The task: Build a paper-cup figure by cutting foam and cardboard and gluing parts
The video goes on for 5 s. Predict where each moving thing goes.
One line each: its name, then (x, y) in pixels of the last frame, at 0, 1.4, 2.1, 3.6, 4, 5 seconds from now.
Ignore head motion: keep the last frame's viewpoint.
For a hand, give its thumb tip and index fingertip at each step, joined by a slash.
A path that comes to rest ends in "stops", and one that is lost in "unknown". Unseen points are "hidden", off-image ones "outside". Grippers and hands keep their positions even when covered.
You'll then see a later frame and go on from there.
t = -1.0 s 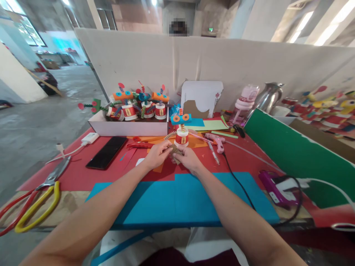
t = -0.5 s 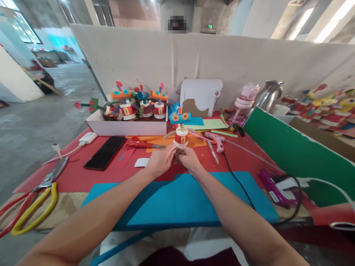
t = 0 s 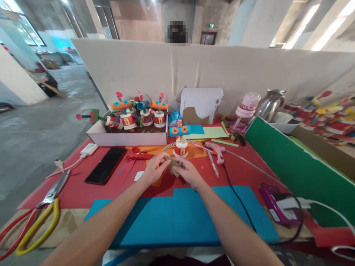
left hand: (172, 161)/(170, 161) (171, 162)/(172, 162) (173, 166)/(175, 166) (171, 161)/(173, 162) (171, 161)/(167, 168) (171, 161)/(166, 168)

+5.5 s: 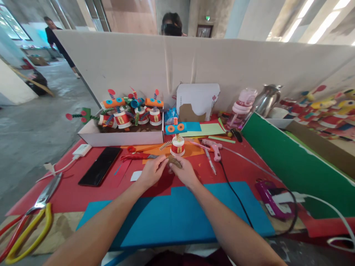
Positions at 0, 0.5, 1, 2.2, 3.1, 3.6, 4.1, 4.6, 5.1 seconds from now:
small brown and white cardboard piece: (174, 161) (174, 162) (172, 163) (165, 161) (166, 162) (165, 161) (170, 165) (165, 161) (165, 163)
left hand: (168, 160)/(164, 167) (168, 162)/(166, 168) (165, 157)/(166, 161) (166, 163)/(166, 162) (166, 163)/(167, 165) (166, 159)/(163, 165) (166, 166)/(171, 163) (164, 160)/(163, 164) (166, 165)/(165, 167)
right hand: (170, 164)/(167, 161) (169, 164)/(168, 164) (172, 161)/(174, 159) (166, 163)/(166, 168) stops

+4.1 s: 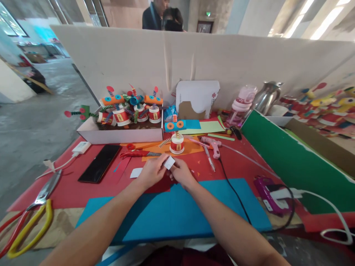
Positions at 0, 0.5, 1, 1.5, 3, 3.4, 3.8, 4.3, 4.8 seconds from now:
small brown and white cardboard piece: (169, 163) (164, 158) (164, 160) (172, 167) (165, 157) (165, 157) (169, 163) (165, 157) (159, 152)
left hand: (166, 163)/(170, 160) (164, 157)/(163, 161) (165, 162)/(164, 164) (164, 166)/(169, 164) (165, 156)/(164, 159) (166, 157)/(165, 159) (163, 164)/(169, 160) (165, 159)/(165, 161) (167, 155)/(163, 160)
right hand: (165, 162)/(166, 166) (168, 159)/(168, 164) (168, 160)/(167, 167) (169, 165)/(168, 166) (166, 161)/(166, 166) (165, 161)/(166, 166) (167, 163)/(168, 167) (166, 163)/(167, 166) (171, 155)/(168, 154)

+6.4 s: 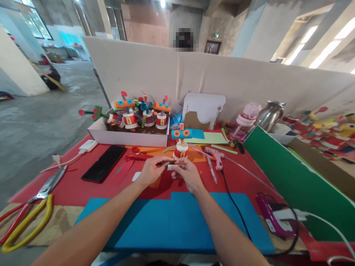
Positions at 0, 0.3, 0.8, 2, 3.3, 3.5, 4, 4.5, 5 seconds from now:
small brown and white cardboard piece: (171, 166) (172, 167) (179, 158) (176, 165) (175, 169) (171, 163) (170, 160) stops
pink hot glue gun: (216, 154) (216, 154) (216, 154) (216, 154) (232, 145) (218, 153) (188, 165) (185, 168) (185, 168)
left hand: (168, 163)/(174, 161) (166, 164)/(173, 167) (167, 158)/(169, 152) (176, 169)/(175, 172) (175, 167)/(172, 168) (172, 163)/(169, 163) stops
right hand: (172, 165)/(175, 164) (173, 165)/(177, 162) (182, 160)/(183, 156) (177, 169)/(179, 170) (225, 149)/(229, 150) (213, 158)/(214, 158) (190, 175)/(189, 167) (186, 179)/(186, 167) (185, 180)/(185, 168)

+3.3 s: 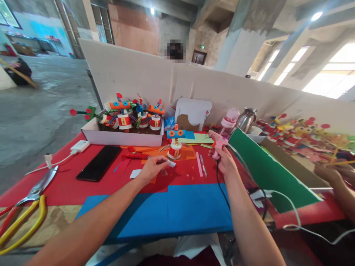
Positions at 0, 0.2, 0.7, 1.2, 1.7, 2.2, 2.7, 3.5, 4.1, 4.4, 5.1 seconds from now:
small brown and white cardboard piece: (171, 163) (169, 159) (167, 156) (166, 157) (166, 157) (166, 157) (166, 157) stops
pink hot glue gun: (219, 142) (209, 147) (185, 158) (183, 161) (182, 161) (182, 161) (184, 161) (187, 161) (198, 155) (211, 143) (209, 150)
left hand: (172, 162)/(169, 163) (170, 158)/(166, 159) stops
right hand: (213, 145)/(216, 146) (204, 152)/(204, 152) (186, 167)/(185, 161) (182, 171)/(181, 161) (181, 172)/(180, 163) (182, 172)/(181, 163) (184, 172)/(183, 164) (187, 172)/(186, 163) (195, 160)/(195, 161) (206, 144)/(208, 146) (206, 151)/(206, 157)

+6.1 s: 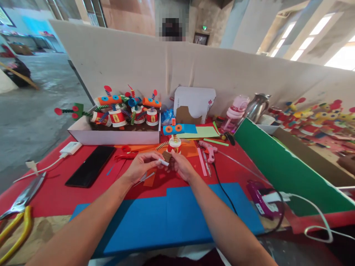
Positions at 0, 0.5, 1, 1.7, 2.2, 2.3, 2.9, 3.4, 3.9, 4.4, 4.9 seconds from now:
small brown and white cardboard piece: (166, 159) (165, 152) (163, 152) (161, 155) (163, 158) (164, 158) (164, 159) (164, 159) (165, 158) (165, 153) (163, 154)
left hand: (163, 161)/(162, 162) (162, 156)/(161, 156) (161, 154)/(160, 153) (158, 151)/(158, 149) (159, 156)/(166, 154) (159, 156)/(166, 155) (158, 157)/(165, 156) (158, 157)/(166, 157) (159, 157)/(166, 155) (164, 154)/(162, 156) (164, 154)/(160, 157)
right hand: (171, 148)/(164, 158) (171, 151)/(169, 149) (166, 154)/(166, 153) (164, 156)/(164, 158) (164, 156)/(167, 158) (164, 156)/(167, 158) (165, 157)/(165, 158) (165, 156)/(165, 157) (167, 155)/(167, 157) (168, 153)/(166, 153) (165, 155)/(164, 156)

